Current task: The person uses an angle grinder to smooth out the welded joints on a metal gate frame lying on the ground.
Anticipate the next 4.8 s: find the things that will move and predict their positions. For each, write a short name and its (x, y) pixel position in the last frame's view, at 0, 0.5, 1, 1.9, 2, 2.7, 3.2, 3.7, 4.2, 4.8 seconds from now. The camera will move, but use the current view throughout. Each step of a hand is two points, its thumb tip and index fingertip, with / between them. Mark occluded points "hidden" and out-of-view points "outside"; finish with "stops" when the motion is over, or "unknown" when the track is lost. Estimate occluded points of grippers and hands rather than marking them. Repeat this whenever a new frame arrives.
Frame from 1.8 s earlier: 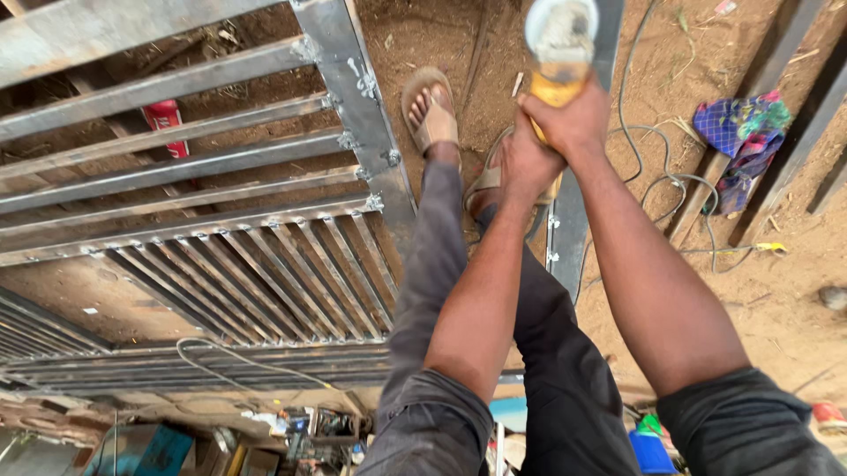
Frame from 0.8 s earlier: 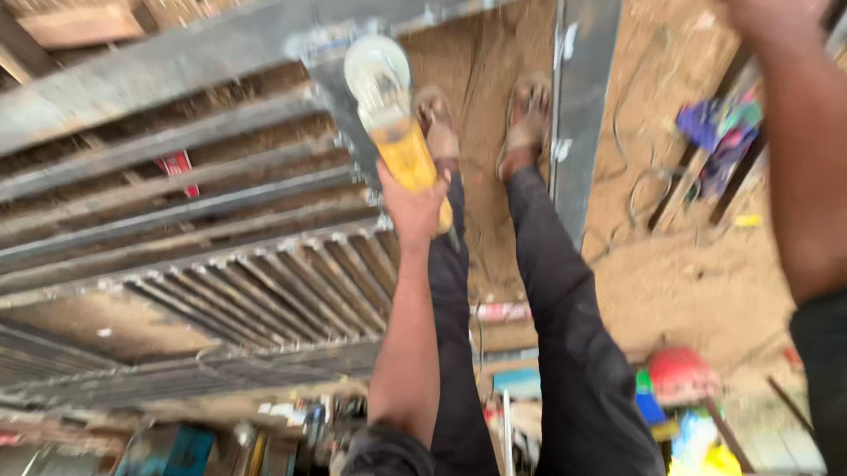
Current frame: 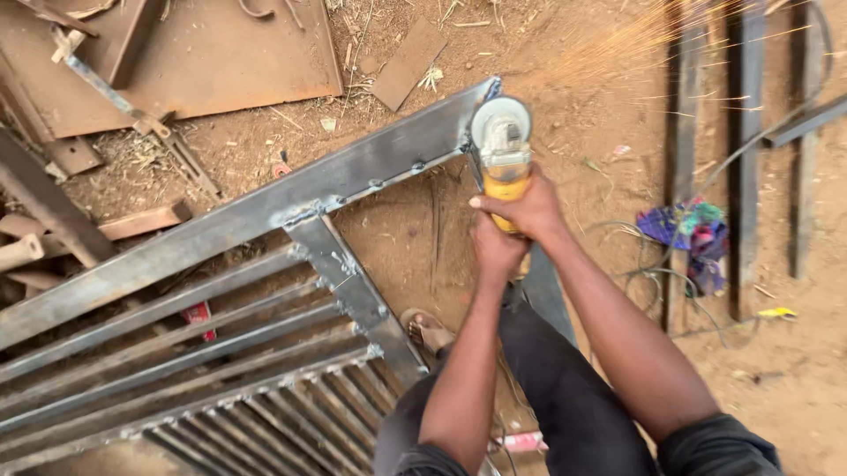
yellow corded angle grinder: (506, 182) (508, 159) (520, 161) (505, 178) (508, 188) (510, 197) (513, 201) (508, 208) stops
left hand: (536, 225)/(492, 193) (533, 206)/(498, 168) (537, 217)/(495, 164) (529, 226)/(491, 180) (531, 230)/(497, 182) (538, 248)/(500, 200) (533, 254)/(491, 198) (533, 263)/(487, 209) (538, 264)/(493, 211) (535, 258)/(502, 206)
right hand: (478, 199)/(507, 171) (484, 170)/(510, 144) (491, 172)/(515, 145) (482, 191)/(509, 162) (487, 192)/(517, 163) (489, 201)/(519, 175) (492, 203)/(509, 181) (488, 208)/(505, 192) (493, 214)/(509, 190) (490, 214)/(512, 192)

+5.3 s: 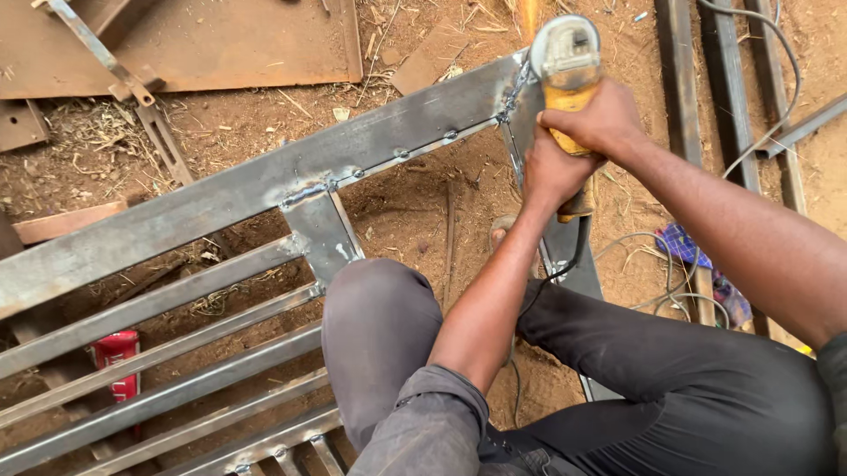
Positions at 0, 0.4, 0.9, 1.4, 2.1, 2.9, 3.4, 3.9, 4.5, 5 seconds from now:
yellow corded angle grinder: (569, 108) (565, 102) (568, 97) (572, 93) (572, 96) (568, 107) (570, 113) (561, 112) (548, 119) (547, 127)
left hand: (612, 154)/(554, 123) (614, 148)/(561, 116) (615, 144)/(559, 115) (610, 145)/(560, 114) (617, 145)/(571, 114) (614, 152)/(572, 129) (616, 155)/(560, 128) (607, 152)/(548, 126) (594, 163)/(542, 144) (593, 164)/(542, 143)
right hand: (544, 121)/(566, 96) (544, 116)/(570, 88) (545, 115)/(575, 83) (548, 113)/(582, 82) (547, 115)/(578, 75) (547, 126)/(575, 86) (547, 128)/(580, 99) (538, 129)/(561, 101) (527, 144)/(550, 108) (530, 144)/(554, 116)

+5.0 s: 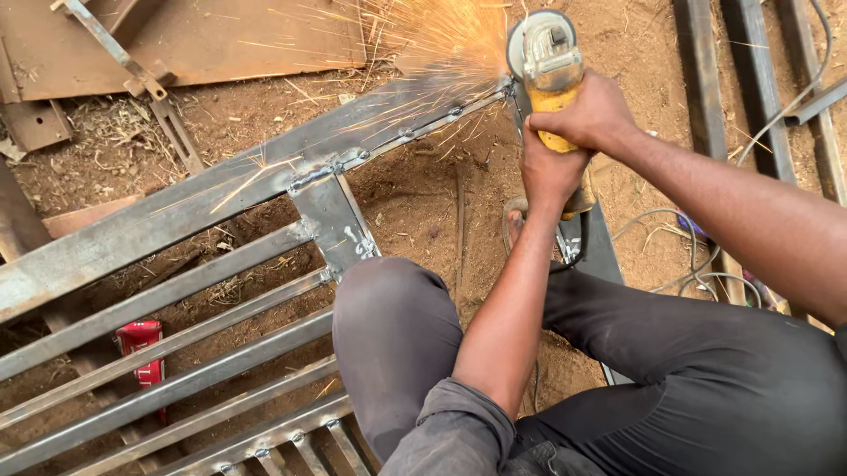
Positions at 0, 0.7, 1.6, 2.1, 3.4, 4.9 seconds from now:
yellow corded angle grinder: (553, 104) (554, 110) (548, 139) (554, 136) (558, 132) (570, 114)
left hand: (602, 141)/(549, 121) (598, 146)/(547, 125) (593, 171)/(545, 152) (594, 173)/(548, 154) (584, 160)/(540, 139) (558, 120)/(553, 124)
right hand: (536, 123)/(560, 91) (534, 128)/(557, 90) (529, 155)/(560, 123) (534, 154)/(567, 120) (539, 127)/(534, 129) (569, 87)/(558, 98)

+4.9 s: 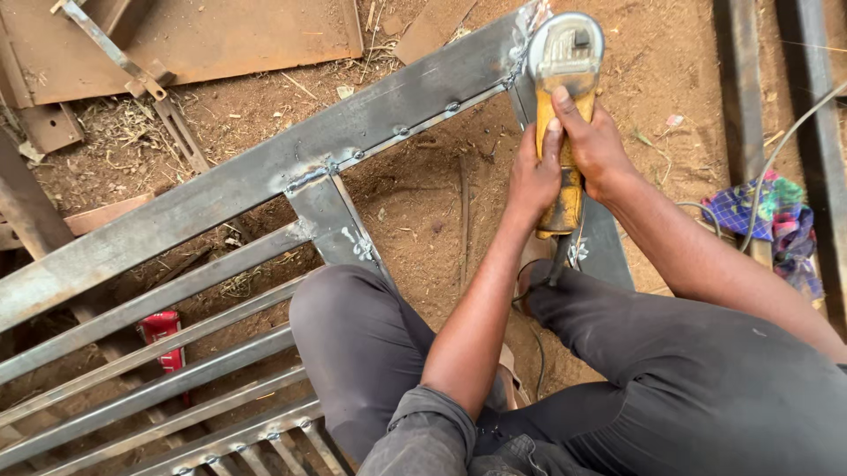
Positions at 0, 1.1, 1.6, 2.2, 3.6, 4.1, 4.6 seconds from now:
yellow corded angle grinder: (564, 116) (555, 75) (568, 91) (569, 94) (568, 85) (566, 79) (577, 68)
left hand: (549, 125)/(548, 124) (545, 73)/(548, 80) (558, 97)/(554, 96) (559, 101)/(543, 96) (553, 87)/(554, 88) (553, 80)/(551, 78) (562, 59)/(560, 69)
right hand: (558, 92)/(552, 98) (544, 43)/(539, 73) (562, 64)/(559, 70) (568, 63)/(572, 73) (558, 54)/(555, 69) (561, 44)/(556, 63) (568, 31)/(564, 48)

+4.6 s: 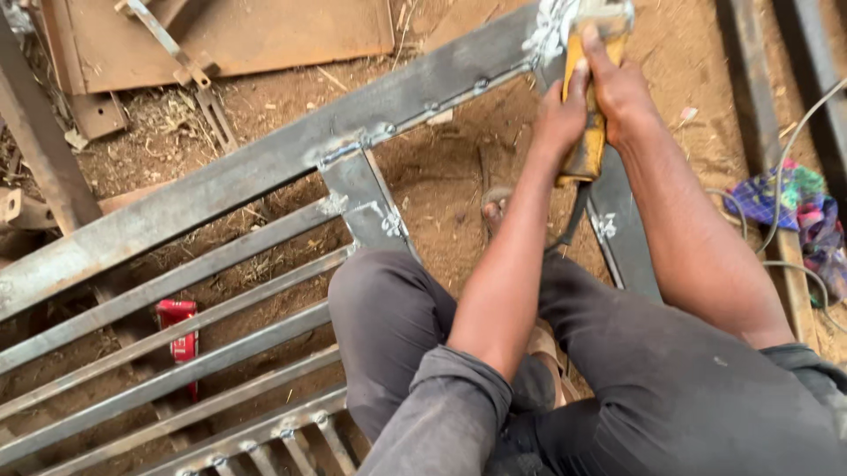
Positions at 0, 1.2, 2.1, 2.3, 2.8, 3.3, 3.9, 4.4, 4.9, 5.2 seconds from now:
yellow corded angle grinder: (592, 77) (596, 57) (585, 57) (585, 56) (581, 56) (583, 33) (583, 36) (590, 43) (587, 29) (584, 25)
left hand: (577, 67)/(574, 81) (589, 39)/(573, 63) (583, 30)/(575, 59) (583, 37)/(565, 64) (582, 32)/(559, 63) (581, 18)/(562, 44) (579, 13)/(570, 42) (588, 17)/(584, 50) (577, 14)/(574, 36) (574, 10)/(580, 25)
right hand: (583, 40)/(578, 60) (592, 6)/(572, 31) (586, 5)/(563, 28) (586, 2)/(563, 23) (580, 1)/(558, 27) outside/(560, 5) outside/(564, 6) outside/(570, 11) outside/(569, 5) outside

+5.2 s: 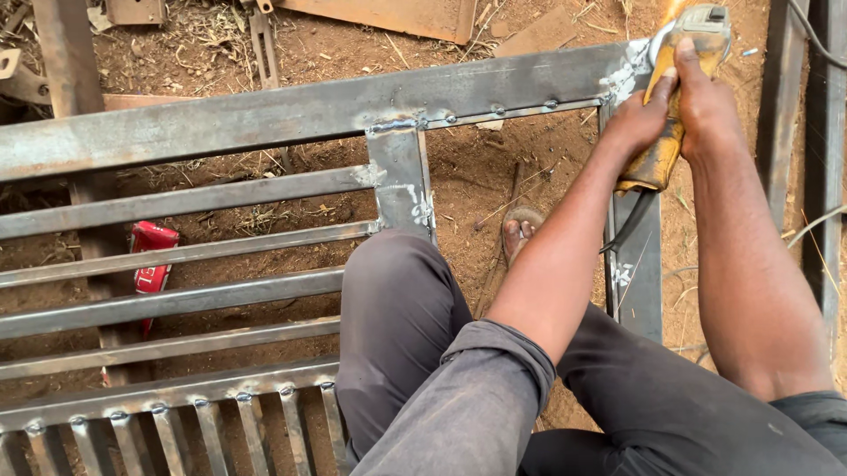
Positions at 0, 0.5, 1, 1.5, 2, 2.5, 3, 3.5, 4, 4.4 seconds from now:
yellow corded angle grinder: (671, 90) (675, 90) (674, 101) (659, 183) (584, 183) (580, 184) (591, 190) (533, 196) (546, 189) (538, 190)
left hand: (670, 73)/(660, 90) (668, 82)/(649, 95) (659, 84)/(656, 106) (646, 180)/(634, 182) (574, 194)/(560, 185) (570, 197)/(565, 193) (565, 201)/(562, 196) (528, 214)/(526, 204) (528, 208)/(527, 202) (525, 207)/(522, 199)
right hand: (687, 43)/(671, 64) (685, 49)/(671, 68) (675, 59)/(675, 78) (661, 151)/(655, 157) (582, 167)/(576, 167) (581, 168)/(576, 164) (578, 175)/(585, 172) (527, 189)/(536, 178) (530, 185)/(541, 175) (526, 182)/(538, 172)

